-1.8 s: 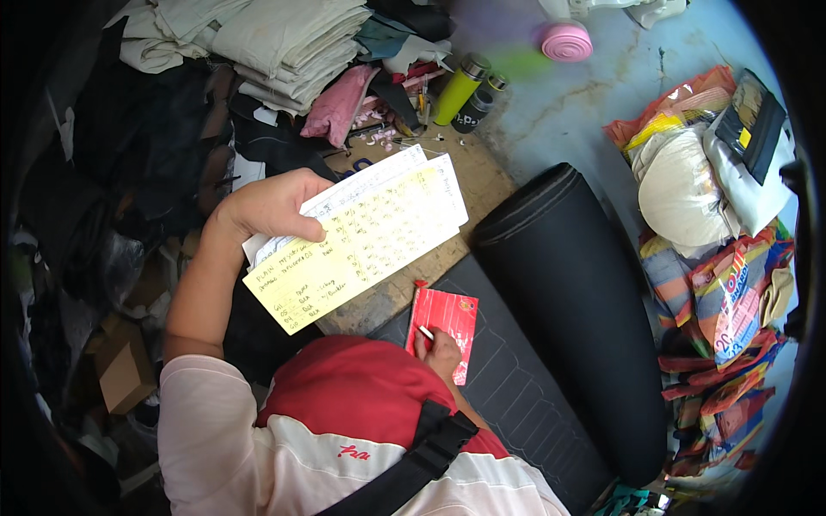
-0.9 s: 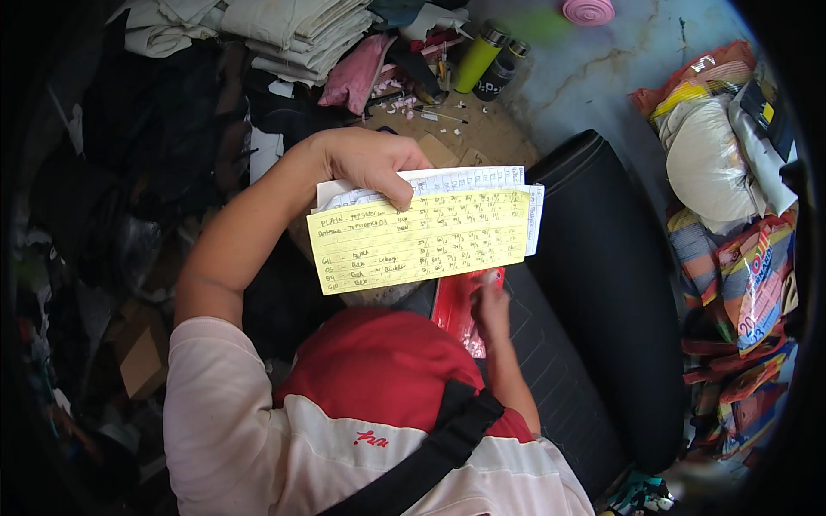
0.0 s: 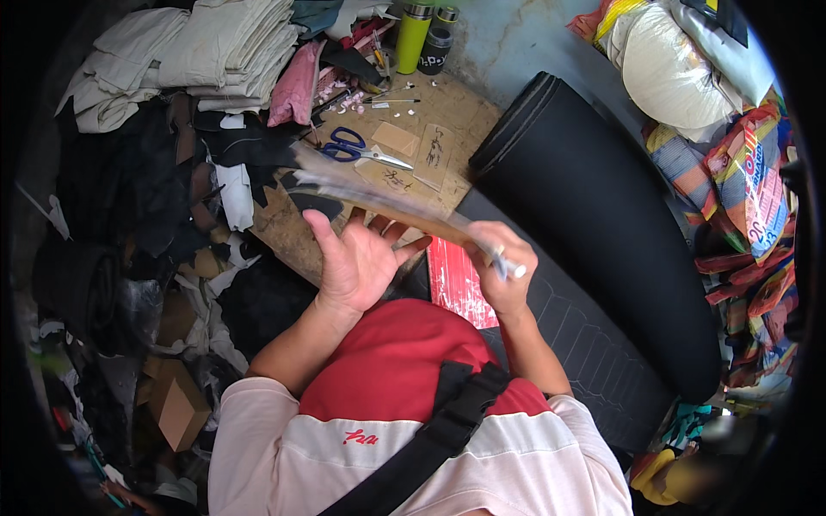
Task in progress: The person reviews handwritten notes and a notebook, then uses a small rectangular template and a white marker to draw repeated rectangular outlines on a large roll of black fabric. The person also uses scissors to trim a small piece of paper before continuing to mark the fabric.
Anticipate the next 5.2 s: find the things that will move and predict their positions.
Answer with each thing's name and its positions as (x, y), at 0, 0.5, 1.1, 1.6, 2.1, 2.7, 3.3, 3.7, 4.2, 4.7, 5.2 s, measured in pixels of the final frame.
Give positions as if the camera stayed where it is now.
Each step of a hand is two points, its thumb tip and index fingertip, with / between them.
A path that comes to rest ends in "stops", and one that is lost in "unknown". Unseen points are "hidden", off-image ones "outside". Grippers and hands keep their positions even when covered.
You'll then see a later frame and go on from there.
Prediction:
stack of yellow and white handwritten notes: (394, 206) (312, 214) (325, 162) (322, 163) (322, 163) (322, 163) (338, 160) (401, 168) (418, 182) (409, 196) (372, 191)
red notebook: (461, 281) (461, 281) (465, 276) (412, 212) (411, 231) (387, 234) (387, 234) (387, 234) (387, 234) (387, 234) (404, 270)
white marker: (508, 267) (478, 280) (495, 273) (423, 241) (445, 265) (488, 268) (470, 253) (482, 256) (507, 264) (515, 245) hidden
small rounded card with black lettering: hidden hidden hidden hidden hidden (454, 278) (455, 279) (474, 253) stops
left hand: (297, 212)/(383, 188) (323, 181)/(306, 188) (362, 185)/(326, 164) (425, 234)/(426, 230) (407, 221)/(425, 231) (332, 185)/(329, 179) (327, 162)/(323, 161) (368, 183)/(370, 172) (385, 205)/(388, 181) (385, 211)/(393, 202) (364, 205)/(365, 196)
right hand: (462, 247)/(463, 231) (431, 292)/(467, 249) (473, 286)/(497, 280) (406, 266)/(415, 242) (413, 274)/(417, 230) (469, 249)/(463, 242) (448, 256)/(457, 251) (455, 222)/(456, 197) (484, 204)/(474, 210) (517, 205)/(486, 210) (418, 251)/(431, 242)

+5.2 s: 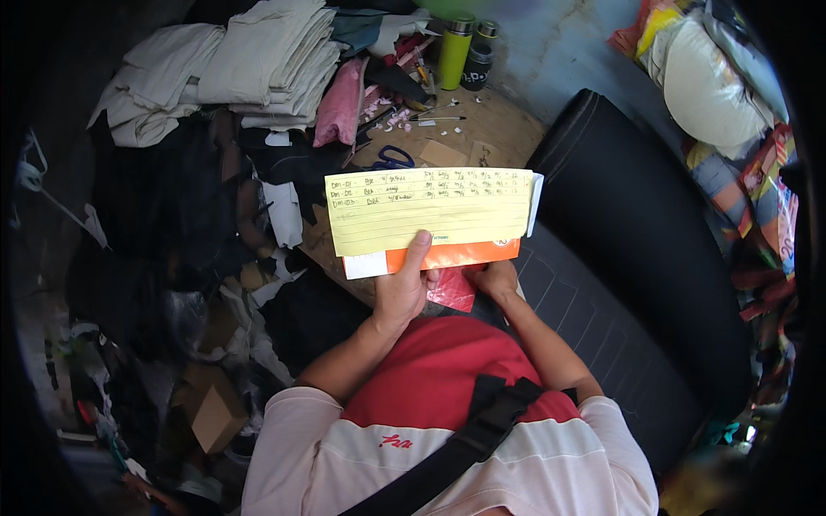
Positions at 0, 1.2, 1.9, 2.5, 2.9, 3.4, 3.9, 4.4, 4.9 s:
stack of yellow and white handwritten notes: (432, 219) (407, 213) (364, 184) (376, 182) (350, 181) (348, 181) (350, 181) (344, 173) (341, 185)
red notebook: (453, 288) (453, 280) (450, 251) (449, 255) stops
white marker: hidden hidden (479, 295) (496, 276) (503, 271) (478, 295) (512, 261) (505, 265) (504, 265)
left hand: (422, 230)/(421, 220) (394, 232)/(397, 219) (351, 204)/(352, 198) (355, 204)/(358, 196) (331, 205)/(334, 197) (328, 205)/(330, 198) (335, 203)/(333, 196) (332, 190)/(330, 186) (325, 210)/(328, 204)
right hand: (466, 269)/(479, 259) (458, 270)/(489, 242) (467, 298)/(471, 273) (489, 280)/(500, 263) (482, 278)/(518, 256) (464, 304)/(472, 282) (484, 283)/(512, 256) (488, 278)/(510, 259) (481, 278)/(508, 263)

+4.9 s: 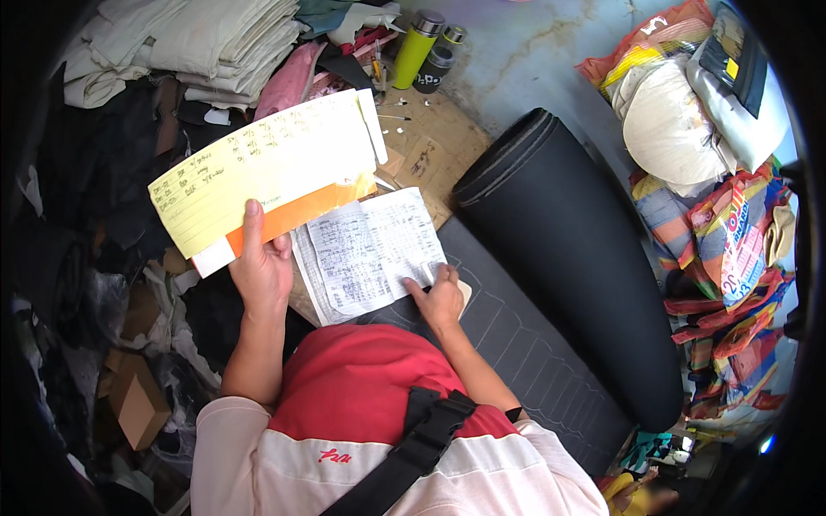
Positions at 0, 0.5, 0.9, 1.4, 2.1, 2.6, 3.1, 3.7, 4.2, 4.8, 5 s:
stack of yellow and white handwritten notes: (268, 175) (270, 180) (284, 185) (275, 181) (274, 178) (272, 183) (270, 185) (272, 188) (276, 186) (282, 180) (279, 180)
white marker: (430, 272) (400, 303) (417, 281) (426, 280) (415, 288) (425, 278) stops
left hand: (250, 200)/(254, 193) (257, 205)/(259, 197) (267, 209)/(271, 202) (258, 201)/(262, 196) (259, 201)/(261, 194) (256, 205)/(260, 198) (253, 208)/(257, 201) (258, 209)/(260, 201) (264, 207)/(263, 200) stops
right hand: (405, 284)/(434, 270) (391, 301)/(393, 283) (403, 290)/(410, 272) (413, 284)/(423, 273) (400, 295)/(402, 281) (414, 285)/(430, 271) (415, 282)/(439, 266) (414, 282)/(437, 271) (413, 281)/(441, 265) (410, 284)/(443, 268) (415, 282)/(435, 268)

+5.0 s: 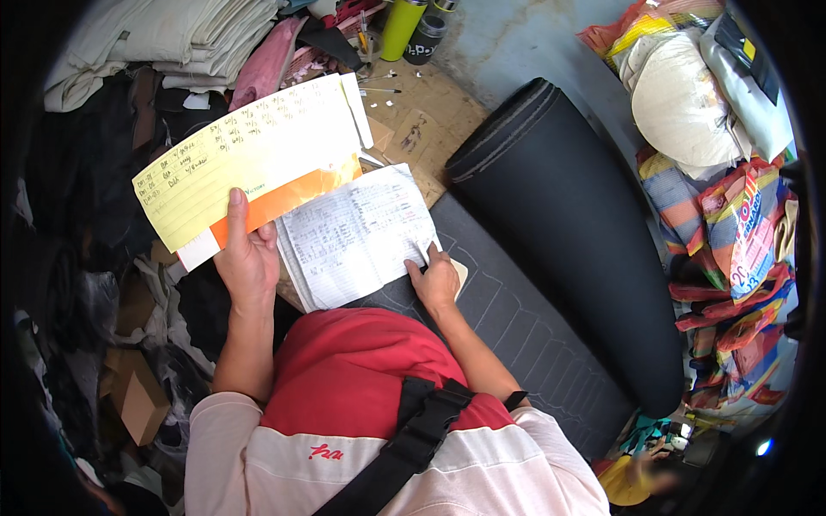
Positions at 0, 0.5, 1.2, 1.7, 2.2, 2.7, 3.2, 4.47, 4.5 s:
stack of yellow and white handwritten notes: (252, 164) (239, 166) (241, 167) (240, 169) (240, 172) (224, 164) (216, 160) (217, 166) (214, 166)
red notebook: (357, 236) (357, 236) (357, 236) (347, 243) (344, 241) (379, 202) (350, 215) (351, 224) (351, 225)
white marker: (422, 253) (423, 255) (421, 255) (439, 233) (419, 243) (476, 220) (474, 217) (333, 290) (337, 283)
left hand: (234, 190)/(235, 182) (223, 192)/(228, 180) (223, 191)/(227, 181) (225, 194)/(228, 185) (224, 195)/(226, 179) (199, 192)/(201, 174) (187, 202)/(195, 173) (196, 197)/(195, 177) (194, 198)/(193, 177)
right hand: (409, 263)/(430, 247) (403, 262)/(430, 246) (406, 265)/(438, 245) (412, 253)/(437, 237) (405, 251)/(406, 243) (442, 228)/(431, 214) (440, 226)/(433, 214) (324, 302)/(310, 273) (329, 292)/(319, 265)

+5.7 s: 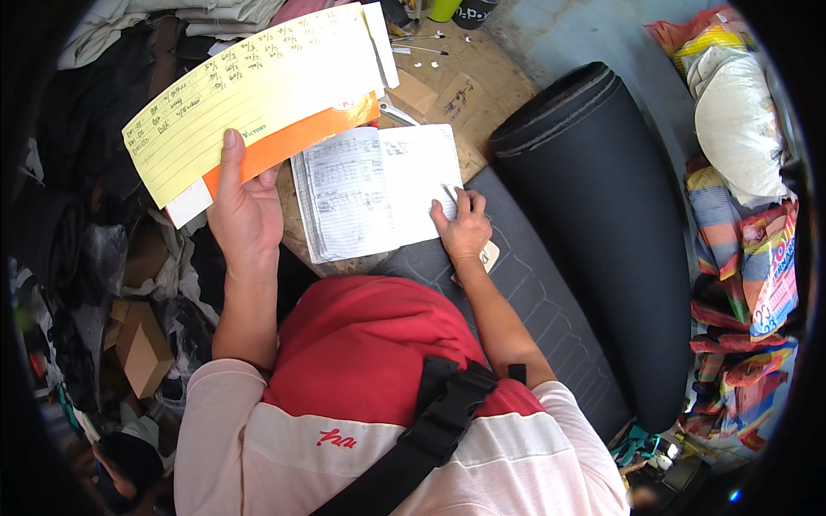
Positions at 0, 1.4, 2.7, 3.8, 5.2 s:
stack of yellow and white handwritten notes: (256, 108) (322, 140) (306, 68) stops
red notebook: (383, 190) (384, 190) (376, 194) (332, 201) (350, 187)
white marker: (452, 197) (449, 197) (454, 182) (435, 113) (532, 431)
rectangular cardboard template: (413, 93) (413, 93) (413, 93) (409, 89) (557, 424)
left hand: (225, 138)/(227, 115) (313, 144)/(313, 147) (288, 171)/(296, 169) (367, 269)/(361, 217) (486, 358)/(508, 325)
right hand: (438, 204)/(458, 193) (443, 208)/(456, 194) (428, 193)/(439, 195) (417, 105)/(422, 97) (543, 419)/(543, 417)

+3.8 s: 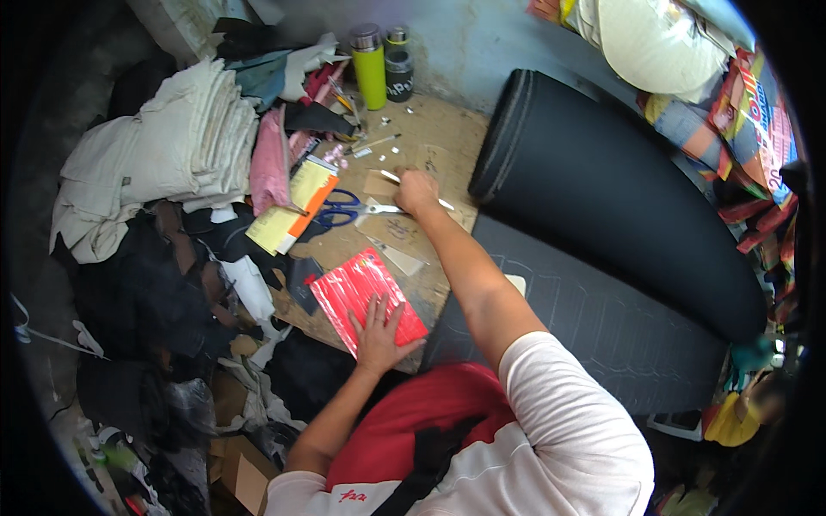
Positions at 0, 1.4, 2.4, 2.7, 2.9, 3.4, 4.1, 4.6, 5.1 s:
red notebook: (368, 303) (377, 287) stops
white marker: (417, 190) (635, 411) (694, 345) (693, 364) (694, 368) (697, 378) (701, 391) (696, 393) (706, 381)
rectangular cardboard template: (385, 184) (649, 392) (695, 346) (694, 364) (697, 365) (704, 365) (700, 391) (695, 395) (694, 394)
black fabric sheet with white outlines: (587, 316) (587, 316) (640, 351) (651, 332) (663, 332) (676, 337) (682, 339) (707, 355) (707, 355)
left hand: (422, 343)/(400, 304) (560, 369)/(566, 332) (651, 379)/(655, 349) (645, 321)/(638, 299) (666, 344)/(668, 323) (684, 352)/(688, 338) (692, 347)/(692, 330) (684, 402)/(689, 388) (684, 402)/(688, 398)
right hand: (399, 190)/(400, 182) (641, 395)/(641, 393) (692, 343)/(693, 341) (691, 361)/(692, 357) (694, 344)/(696, 342) (704, 356)/(704, 349) (696, 391)/(698, 384) (686, 396)/(692, 385) (705, 380)/(702, 380)

